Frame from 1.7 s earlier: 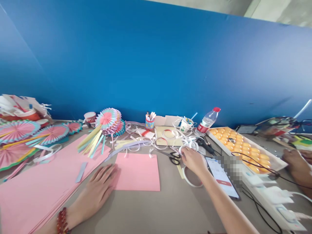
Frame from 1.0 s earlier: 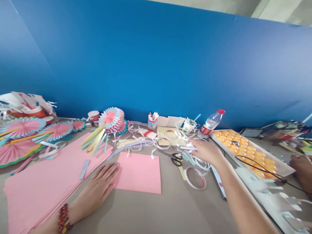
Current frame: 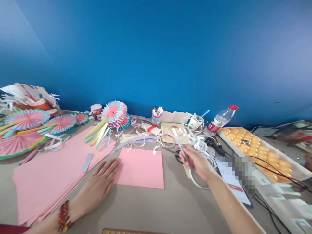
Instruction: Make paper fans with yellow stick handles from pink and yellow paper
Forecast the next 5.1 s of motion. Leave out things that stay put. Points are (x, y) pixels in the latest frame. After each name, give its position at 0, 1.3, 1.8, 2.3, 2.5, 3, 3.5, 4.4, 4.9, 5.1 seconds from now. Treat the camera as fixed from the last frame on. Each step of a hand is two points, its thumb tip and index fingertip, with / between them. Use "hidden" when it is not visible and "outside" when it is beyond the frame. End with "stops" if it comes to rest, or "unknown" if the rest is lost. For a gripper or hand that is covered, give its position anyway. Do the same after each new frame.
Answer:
pink paper sheet: (140, 168) (140, 168) (141, 167) (141, 169) (142, 176) (143, 179) (146, 161) stops
slim utility knife: (182, 150) (175, 163) (176, 160) (177, 160) (176, 160) (184, 172) stops
left hand: (113, 180)/(121, 164) (124, 178)/(136, 165) (153, 173)/(153, 152) (154, 174)/(152, 154) (155, 184)/(157, 162) (153, 181)/(156, 160) (130, 146)/(132, 146) (128, 148)/(126, 155) stops
right hand: (184, 148)/(179, 148) (176, 167)/(171, 162) (178, 166)/(172, 159) (180, 165)/(175, 157) (182, 166)/(175, 156) (164, 168)/(159, 161) (163, 150)/(167, 152) (164, 153)/(168, 155) stops

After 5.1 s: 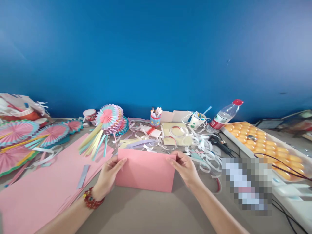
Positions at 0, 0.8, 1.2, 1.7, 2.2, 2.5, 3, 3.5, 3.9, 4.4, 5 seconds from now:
pink paper sheet: (146, 170) (145, 177) (146, 177) (155, 161) (169, 149) (163, 149) (163, 150) (162, 154) (157, 145) (157, 146) (161, 143)
left hand: (127, 159)/(126, 164) (127, 160)/(127, 167) (126, 161)/(127, 167) (131, 157)/(132, 154) (130, 142)/(133, 145) (137, 145)/(139, 149) (133, 142)/(133, 151) (122, 138)/(122, 146) (148, 158)/(150, 158) (142, 151)/(144, 161) (154, 164)/(155, 167)
right hand: (167, 160)/(172, 163) (165, 159)/(164, 151) (145, 158)/(149, 162) (160, 141)/(169, 147) (178, 132)/(183, 139) (174, 131)/(179, 139) (173, 131)/(179, 139) (171, 131)/(177, 139) (168, 130)/(173, 138) (168, 129)/(172, 137) (171, 128)/(176, 136)

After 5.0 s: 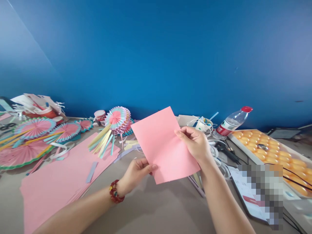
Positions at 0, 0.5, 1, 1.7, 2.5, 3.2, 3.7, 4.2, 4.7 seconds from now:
pink paper sheet: (165, 145) (168, 143) (171, 139) (168, 141) (178, 143) (164, 190) (146, 190) (142, 187) (142, 186)
slim utility knife: (195, 186) (195, 186) (195, 186) (195, 186) (195, 186) (195, 186) (190, 178) (185, 171) (179, 174)
left hand: (158, 164)/(158, 168) (160, 166)/(157, 176) (159, 167)/(156, 173) (157, 167)/(155, 174) (177, 224)/(176, 227) (146, 158)/(149, 149) (127, 167)/(131, 165) (150, 185)/(153, 166) (150, 184)/(154, 167)
right hand: (176, 131)/(181, 139) (180, 130)/(184, 137) (184, 128)/(187, 136) (182, 128)/(186, 136) (191, 130)/(192, 134) (166, 163)/(169, 167) (147, 165)/(151, 164) (187, 173)/(184, 169) (183, 175)/(176, 170)

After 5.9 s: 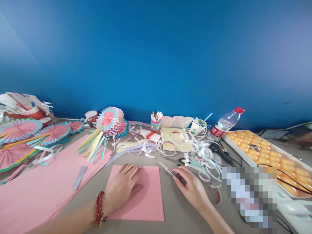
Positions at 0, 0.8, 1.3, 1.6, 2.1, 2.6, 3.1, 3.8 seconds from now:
pink paper sheet: (134, 192) (135, 191) (135, 194) (135, 193) (136, 194) (134, 194) (131, 189) (130, 185)
slim utility knife: (175, 175) (177, 175) (177, 180) (169, 181) (165, 168) (171, 170) (171, 204) (169, 206)
left hand: (142, 183)/(144, 171) (142, 182)/(143, 164) (139, 179)/(146, 175) (140, 181)/(146, 171) (139, 179)/(145, 168) (135, 176)/(140, 177) (135, 172)/(141, 166) (148, 208)/(154, 180)
right hand: (176, 175)/(172, 173) (176, 175)/(172, 172) (172, 177)/(169, 172) (168, 181)/(161, 172) (157, 171)/(159, 174) (172, 171)/(167, 164) (177, 205)/(171, 203) (176, 207)/(168, 204)

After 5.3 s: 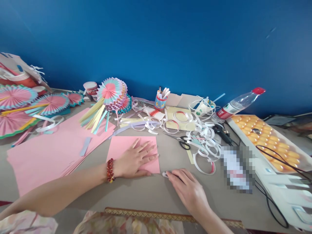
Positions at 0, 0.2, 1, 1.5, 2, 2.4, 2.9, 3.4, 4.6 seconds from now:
slim utility knife: (167, 175) (166, 175) (162, 177) (158, 176) (154, 177) (150, 177) (147, 178) (147, 178) (138, 178)
left hand: (150, 175)/(159, 155) (151, 175)/(159, 155) (150, 166)/(158, 155) (150, 167)/(158, 155) (150, 167)/(158, 155) (150, 167)/(158, 155) (147, 159)/(155, 149) (135, 163)/(147, 151) (134, 164)/(145, 151)
right hand: (175, 177)/(167, 173) (174, 178)/(165, 174) (169, 178)/(163, 179) (165, 179)/(159, 180) (161, 180)/(155, 180) (155, 180)/(151, 181) (153, 180)/(149, 182) (153, 180)/(149, 183) (144, 181)/(140, 183)

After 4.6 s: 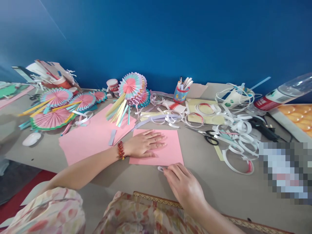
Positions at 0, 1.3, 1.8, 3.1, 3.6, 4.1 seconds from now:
pink paper sheet: (156, 147) (156, 147) (156, 147) (155, 149) (157, 146) (172, 145)
slim utility knife: (162, 170) (145, 167) (141, 168) (221, 162) stops
right hand: (169, 173)/(165, 175) (152, 171)/(150, 173) (147, 171)/(147, 175) (172, 164)/(168, 157) (172, 159)/(169, 155) (193, 151)/(191, 154)

